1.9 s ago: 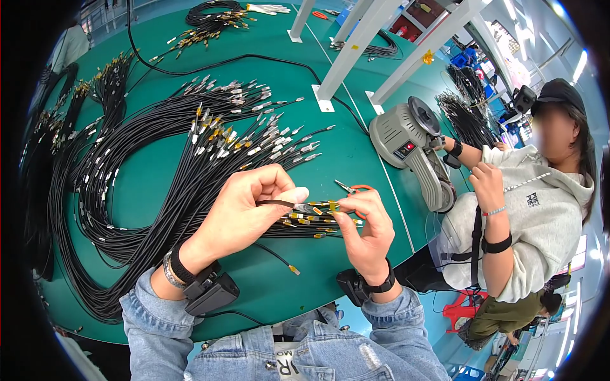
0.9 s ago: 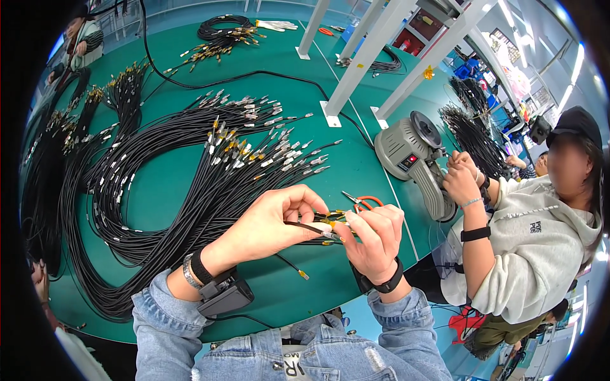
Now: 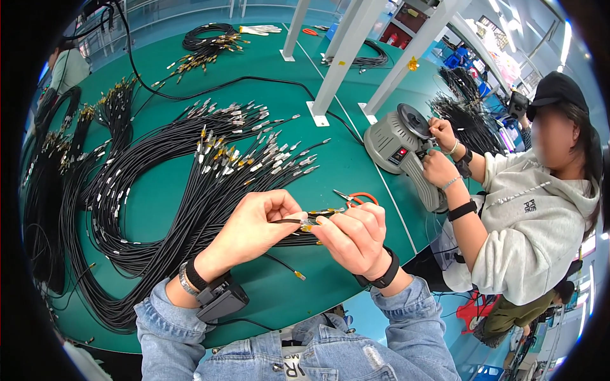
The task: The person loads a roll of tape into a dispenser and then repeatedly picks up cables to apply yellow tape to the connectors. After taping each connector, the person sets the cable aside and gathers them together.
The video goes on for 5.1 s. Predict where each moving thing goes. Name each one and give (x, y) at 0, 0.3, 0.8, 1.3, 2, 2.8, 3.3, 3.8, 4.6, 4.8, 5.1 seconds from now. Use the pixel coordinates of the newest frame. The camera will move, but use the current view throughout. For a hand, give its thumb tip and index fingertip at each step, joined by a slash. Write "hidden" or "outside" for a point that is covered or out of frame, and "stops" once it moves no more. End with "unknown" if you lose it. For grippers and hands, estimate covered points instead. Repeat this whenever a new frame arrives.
black cable with silver connector: (294, 221) (292, 217) (293, 233) (295, 234) (290, 234) (308, 236) (328, 210) (341, 214) stops
piece of yellow tape: (308, 228) (310, 222) hidden hidden (311, 229) (333, 222) (361, 225) (351, 223) (345, 219) stops
left hand: (305, 221)/(298, 223) (301, 214)/(295, 217) (308, 224)/(303, 225) (310, 225)/(306, 226) (310, 228)/(301, 225) (312, 242)/(317, 209) (327, 216)/(330, 210) (335, 219)/(341, 213) (335, 224)/(340, 205) stops
right hand: (318, 229)/(321, 222) (325, 231)/(323, 219) (328, 225)/(314, 222) (331, 224)/(308, 222) (313, 233)/(306, 227) (336, 227)/(332, 224) (359, 228)/(356, 227) (349, 228)/(352, 228) (344, 223)/(346, 225) stops

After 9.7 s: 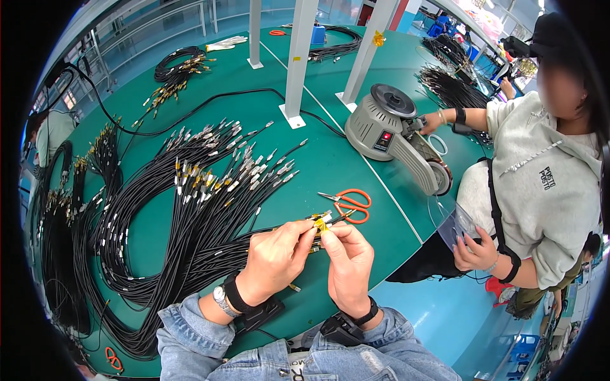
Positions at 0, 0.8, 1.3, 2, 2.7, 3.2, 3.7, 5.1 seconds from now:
black cable with silver connector: (316, 223) (317, 225) (318, 228) (309, 237) (307, 220) hidden hidden hidden
piece of yellow tape: (320, 225) (320, 226) (321, 228) (315, 238) hidden hidden hidden hidden
piece of yellow tape: (296, 59) (296, 59) (296, 59) (296, 59) (296, 59) (296, 59) (297, 58) (284, 212)
left hand: (312, 231)/(311, 225) (309, 231)/(309, 229) (309, 232)/(309, 232) (306, 232)/(309, 254) (308, 228)/(307, 214) (307, 249)/(308, 227) unknown
right hand: (325, 237)/(324, 234) (324, 235)/(322, 232) (324, 234)/(322, 231) (317, 238)/(314, 233) (371, 192)/(359, 194) (317, 71)/(309, 63) (305, 62)/(298, 56) (294, 252)/(284, 211)

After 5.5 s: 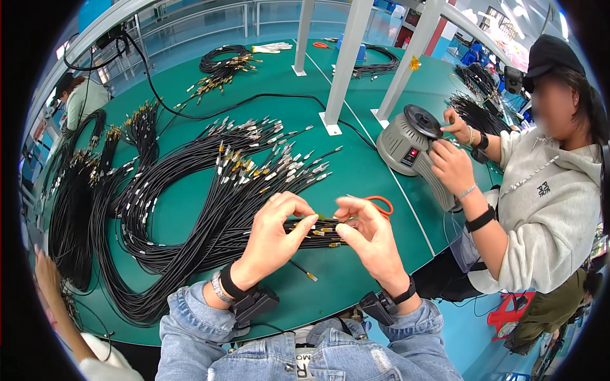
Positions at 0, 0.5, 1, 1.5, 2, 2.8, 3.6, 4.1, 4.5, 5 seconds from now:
piece of yellow tape: (320, 217) (327, 230) (328, 229) (362, 219) (359, 217) (330, 216) (330, 215) (331, 214) (327, 210) (325, 209)
black cable with silver connector: hidden hidden hidden hidden (316, 177) (325, 212) (325, 214) (329, 214) (326, 205) (323, 210)
left hand: (313, 220)/(308, 215) (316, 234)/(314, 230) (321, 237)/(320, 230) (297, 200)/(297, 189) (312, 185)/(310, 180) (322, 217)/(321, 212) unknown
right hand: (339, 228)/(342, 198) (336, 237)/(336, 224) (333, 238)/(334, 228) (362, 223)/(361, 222) (363, 221)/(361, 219) (332, 222)/(332, 220) (332, 217)/(333, 219) unknown

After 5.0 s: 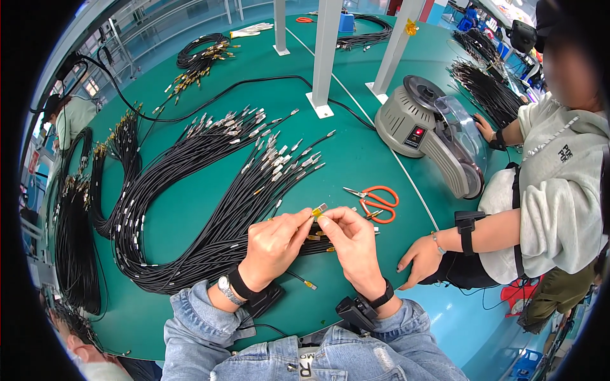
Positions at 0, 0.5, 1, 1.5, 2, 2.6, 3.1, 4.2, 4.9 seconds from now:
piece of yellow tape: (316, 212) (315, 216) (312, 217) (308, 214) (296, 224) (310, 217) (342, 194) hidden hidden
black cable with silver connector: (315, 213) (313, 217) (311, 217) (306, 215) (294, 224) (306, 219) (338, 196) hidden hidden
left hand: (307, 222)/(308, 210) (306, 218)/(305, 217) (305, 221)/(304, 221) (300, 214)/(307, 227) (292, 224)/(295, 242) (301, 219)/(304, 226) (332, 203)/(328, 203) (250, 254)/(234, 241) (208, 265)/(195, 252)
right hand: (321, 222)/(318, 218) (319, 222)/(316, 220) (317, 222)/(314, 219) (313, 218)/(312, 209) (298, 228)/(293, 219) (304, 216)/(306, 218) (348, 203)/(345, 186) (301, 282)/(292, 280) (296, 250)/(291, 246)

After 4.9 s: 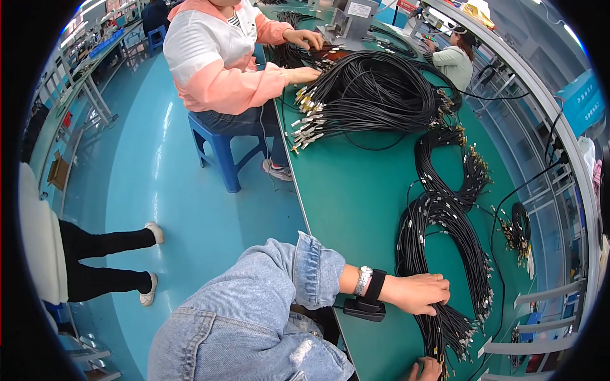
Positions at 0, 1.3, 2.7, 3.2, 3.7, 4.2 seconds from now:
left hand: (430, 315)/(439, 304) (435, 226)/(435, 218) (438, 231)/(438, 222) (439, 231)/(438, 221) (439, 229)/(439, 218) (436, 206)/(434, 194)
right hand: (421, 364)/(423, 360) (409, 303)/(432, 279) stops

